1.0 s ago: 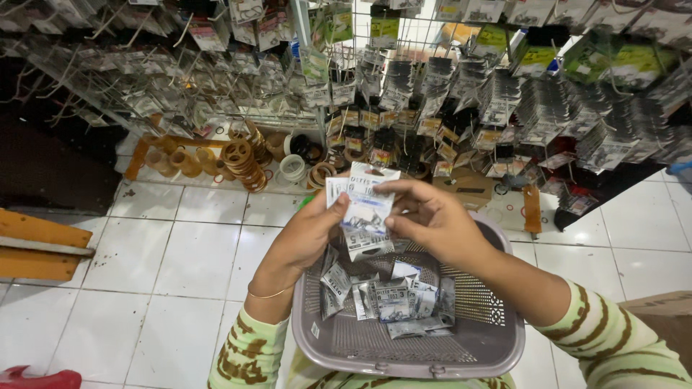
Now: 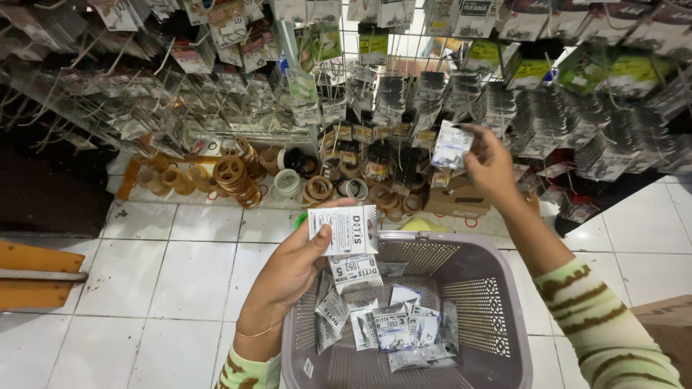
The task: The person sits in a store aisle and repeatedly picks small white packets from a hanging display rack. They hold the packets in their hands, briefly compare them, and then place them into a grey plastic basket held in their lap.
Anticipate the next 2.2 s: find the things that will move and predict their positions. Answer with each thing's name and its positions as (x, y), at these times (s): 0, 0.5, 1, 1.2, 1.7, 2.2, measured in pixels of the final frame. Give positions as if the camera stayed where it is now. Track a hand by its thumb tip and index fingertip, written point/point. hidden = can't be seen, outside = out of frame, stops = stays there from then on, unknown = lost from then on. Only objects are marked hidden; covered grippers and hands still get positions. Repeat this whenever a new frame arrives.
small white and blue packet: (452, 146) (429, 139) (423, 125) hidden hidden hidden
bunch of white DITIS packets: (345, 242) (345, 241) (346, 233) (350, 236) (365, 255) (377, 264)
left hand: (325, 226)/(348, 204) (326, 223)/(347, 202) (326, 218)/(341, 196) (334, 221)/(352, 198) (374, 310)/(367, 209) (374, 320)/(375, 224)
right hand: (468, 158)/(467, 126) (443, 149)/(438, 124) (433, 169)/(426, 152) (399, 241)/(379, 222) (373, 240)/(376, 228) (386, 253)/(382, 231)

